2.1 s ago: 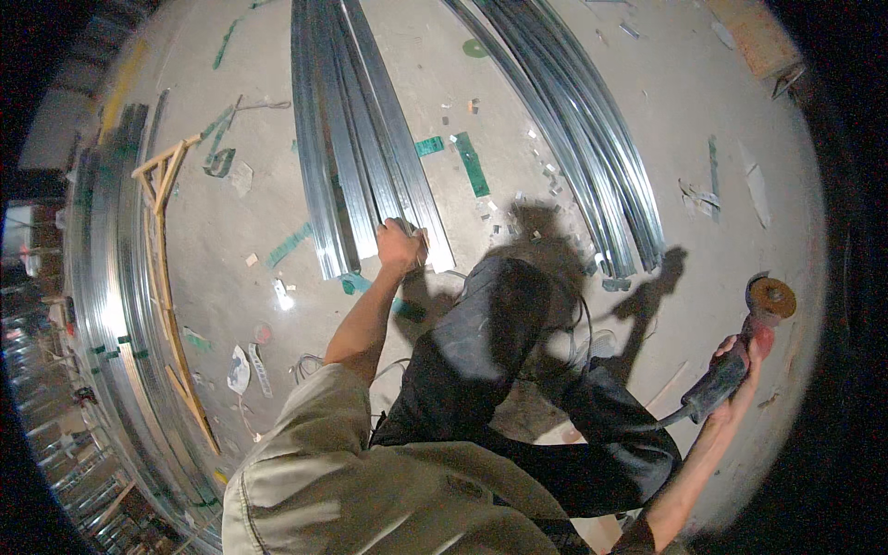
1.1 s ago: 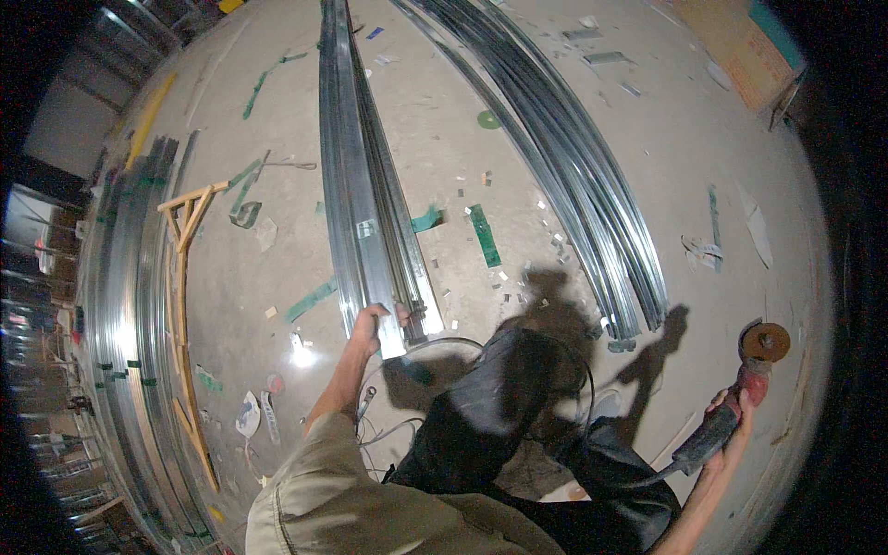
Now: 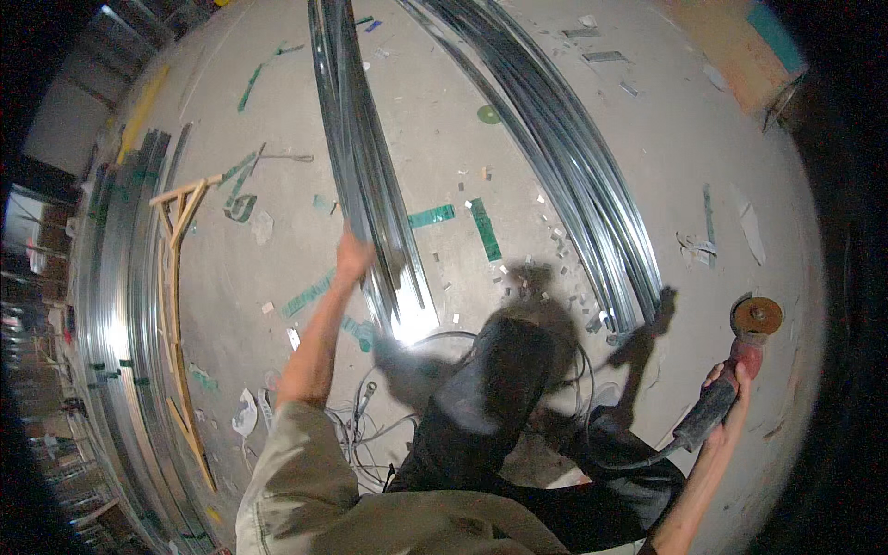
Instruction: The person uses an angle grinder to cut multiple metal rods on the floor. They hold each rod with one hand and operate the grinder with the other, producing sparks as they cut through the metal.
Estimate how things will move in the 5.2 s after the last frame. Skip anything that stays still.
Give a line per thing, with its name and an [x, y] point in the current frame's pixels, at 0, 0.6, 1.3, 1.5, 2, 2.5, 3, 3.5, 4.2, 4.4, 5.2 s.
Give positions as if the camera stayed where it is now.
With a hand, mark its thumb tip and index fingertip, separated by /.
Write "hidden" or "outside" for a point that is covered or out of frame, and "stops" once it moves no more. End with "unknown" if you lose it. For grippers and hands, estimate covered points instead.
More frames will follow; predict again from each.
angle grinder: [737, 372] [735, 367] [734, 381] [736, 383] [736, 382] [736, 379] [734, 376] [731, 369] [715, 367] [711, 382] [687, 404]
long galvanized metal channel: [352, 166] [353, 173] [425, 194] [427, 190] [426, 199] [437, 216] [438, 214] [414, 172] [520, 142] [557, 158] [573, 185]
long galvanized metal channel: [352, 166] [353, 173] [425, 194] [427, 190] [425, 199] [437, 216] [439, 214] [451, 185] stops
left hand: [369, 253]/[356, 228] [384, 339]/[359, 305] [464, 296]/[437, 293] [465, 293]/[441, 284] [467, 293]/[441, 291] [476, 317]/[452, 315] [475, 317]/[446, 306] [448, 259]/[459, 262] [565, 204]/[575, 197] [605, 228]/[611, 221] [611, 251]/[603, 252]
right hand: [740, 363]/[731, 361] [737, 362]/[730, 359] [738, 377]/[729, 374] [740, 380]/[731, 376] [739, 380]/[730, 376] [738, 378]/[729, 375] [736, 375]/[728, 370] [732, 365]/[723, 365] [708, 369]/[704, 365] [696, 388]/[699, 385] [673, 430]/[698, 414]

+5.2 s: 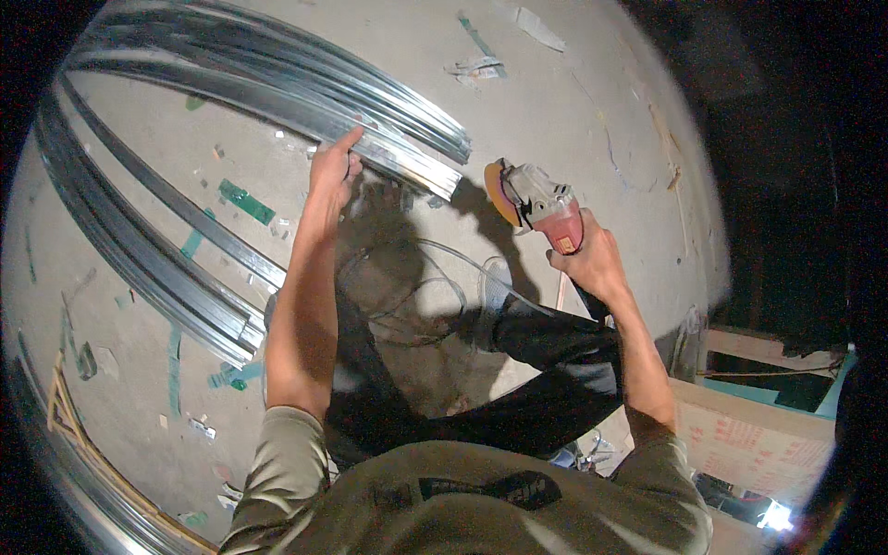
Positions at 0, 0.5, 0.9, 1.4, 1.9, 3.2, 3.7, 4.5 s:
angle grinder: [554, 219] [547, 231] [544, 229] [543, 229] [543, 227] [539, 212] [537, 212] [530, 210]
long galvanized metal channel: [277, 101] [296, 105] [296, 106] [291, 106] [292, 108] [281, 111] stops
left hand: [358, 131]/[353, 137] [372, 131]/[377, 131] [375, 130]/[383, 128] [377, 145]/[383, 129] [371, 137]/[380, 133] [375, 146]/[377, 141] [373, 139]/[376, 136] [370, 139]/[369, 146]

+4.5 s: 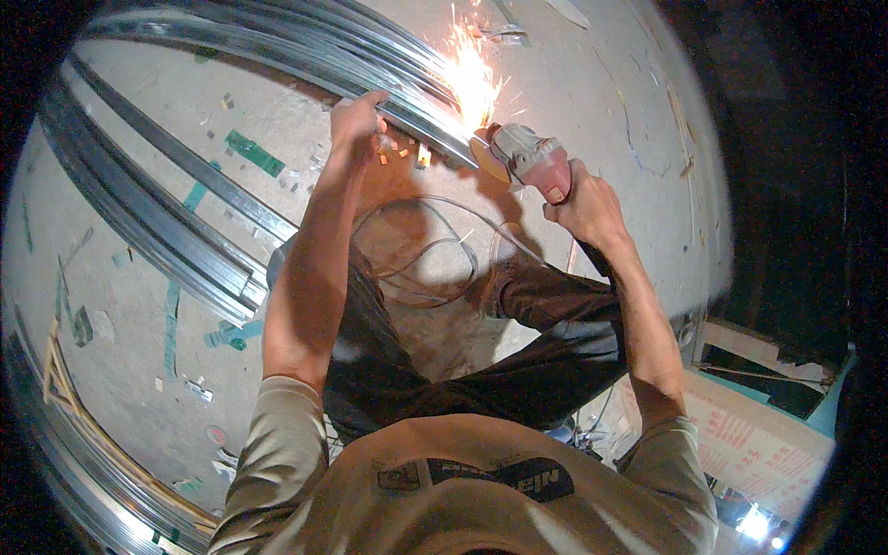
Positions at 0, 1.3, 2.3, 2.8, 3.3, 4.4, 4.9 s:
angle grinder: [542, 168] [556, 179] [552, 183] [549, 183] [546, 184] [545, 183] [563, 189]
long galvanized metal channel: [291, 61] [329, 55] [328, 55] [327, 53] [328, 53] [323, 52] [299, 56]
left hand: [385, 91]/[383, 98] [404, 78]/[406, 85] [406, 74]/[412, 80] [407, 74]/[411, 84] [409, 75]/[413, 84] [411, 81]/[413, 85] [370, 72]/[380, 77]
right hand: [555, 209]/[571, 179] [565, 221]/[583, 194] [557, 218]/[577, 195] [556, 220]/[575, 193] [554, 215]/[574, 194] [550, 215]/[574, 193] [574, 228]/[591, 192]

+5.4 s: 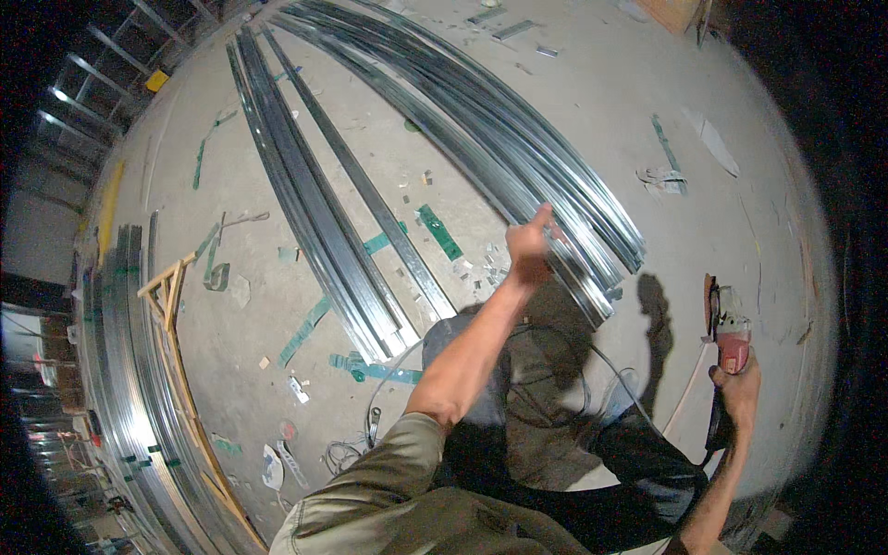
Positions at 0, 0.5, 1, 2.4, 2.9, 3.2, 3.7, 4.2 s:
angle grinder: [731, 350] [747, 314] [749, 340] [700, 344] [685, 349] stops
long galvanized metal channel: [465, 153] [481, 157] [510, 190] stops
long galvanized metal channel: [358, 178] [358, 178] [358, 178] [497, 161] [513, 167] [518, 171] [511, 166] [508, 166]
left hand: [546, 205]/[555, 226] [543, 226]/[540, 218] [490, 249]/[473, 247] [558, 202]/[558, 200] [567, 200]/[567, 195] [571, 200]/[573, 203] [564, 196]/[569, 200] [562, 199]/[565, 199]
right hand: [719, 371]/[732, 349] [736, 318]/[735, 323] [747, 338]/[743, 337] [682, 362]/[697, 350] [676, 382]/[697, 365] [674, 384]/[695, 366] [674, 382]/[696, 360] [674, 380]/[696, 356]

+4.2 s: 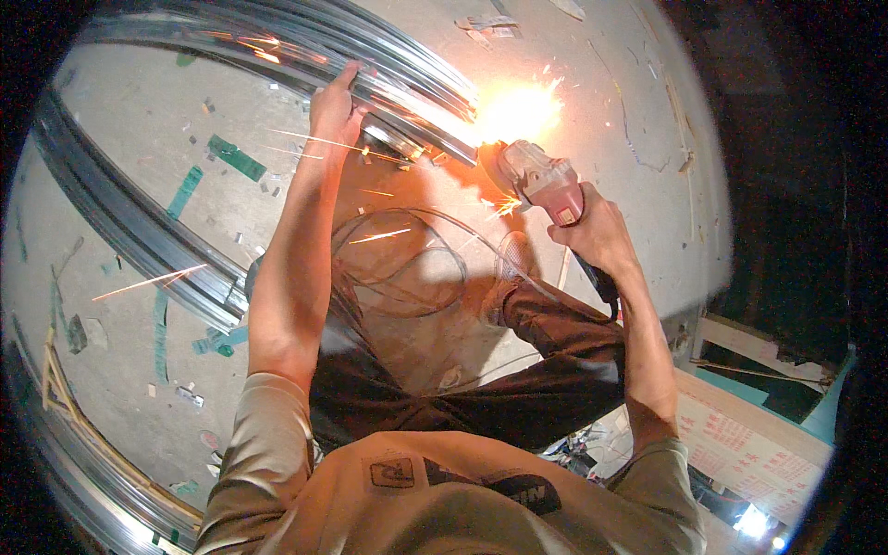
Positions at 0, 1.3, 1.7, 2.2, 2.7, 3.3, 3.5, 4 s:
long galvanized metal channel: [282, 53] [273, 57] [276, 53] [296, 60] [300, 63] [291, 58] stops
left hand: [353, 64]/[359, 63] [348, 68]/[360, 68] [350, 65]/[356, 68] [369, 58]/[375, 74] [381, 58]/[385, 80] stops

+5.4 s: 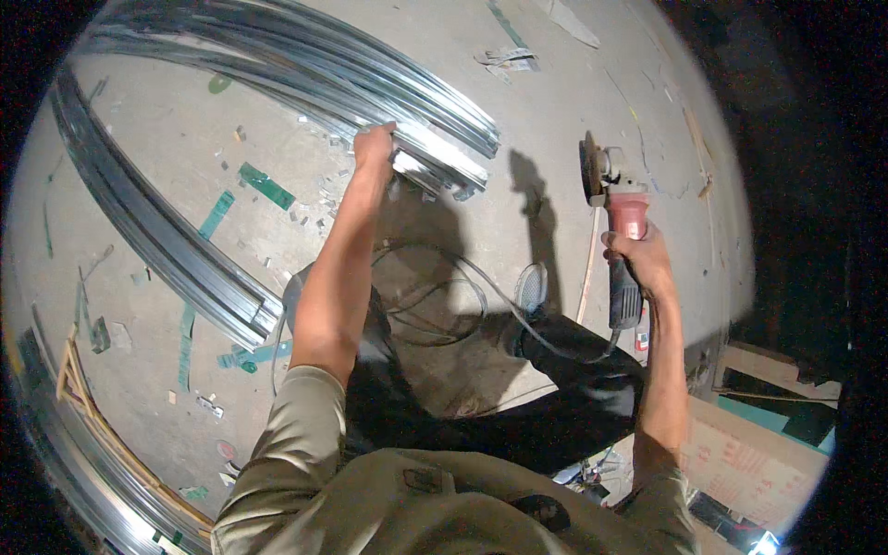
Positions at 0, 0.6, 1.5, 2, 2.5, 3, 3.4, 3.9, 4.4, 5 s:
angle grinder: [624, 222] [620, 207] [608, 192] [605, 189] [607, 208] [578, 232] [570, 227] [571, 226] [571, 222] [570, 215]
long galvanized metal channel: [291, 97] [269, 152] [283, 147] stops
long galvanized metal channel: hidden hidden [136, 260] [106, 252] [248, 112] [300, 109] [299, 108] [292, 108] stops
left hand: [396, 121]/[395, 125] [340, 151]/[337, 141] [203, 322]/[191, 323] [169, 278]/[185, 268] [335, 120]/[342, 120] [366, 112]/[383, 118] [369, 113]/[385, 118] [364, 116]/[379, 120] stops
right hand: [605, 240]/[614, 229] [619, 207]/[616, 205] [605, 192]/[602, 194] [601, 190]/[596, 189] [588, 233]/[596, 217] [580, 269]/[599, 241] [578, 268]/[598, 237] [579, 265]/[598, 233] [575, 265]/[596, 232] [579, 257]/[597, 226]

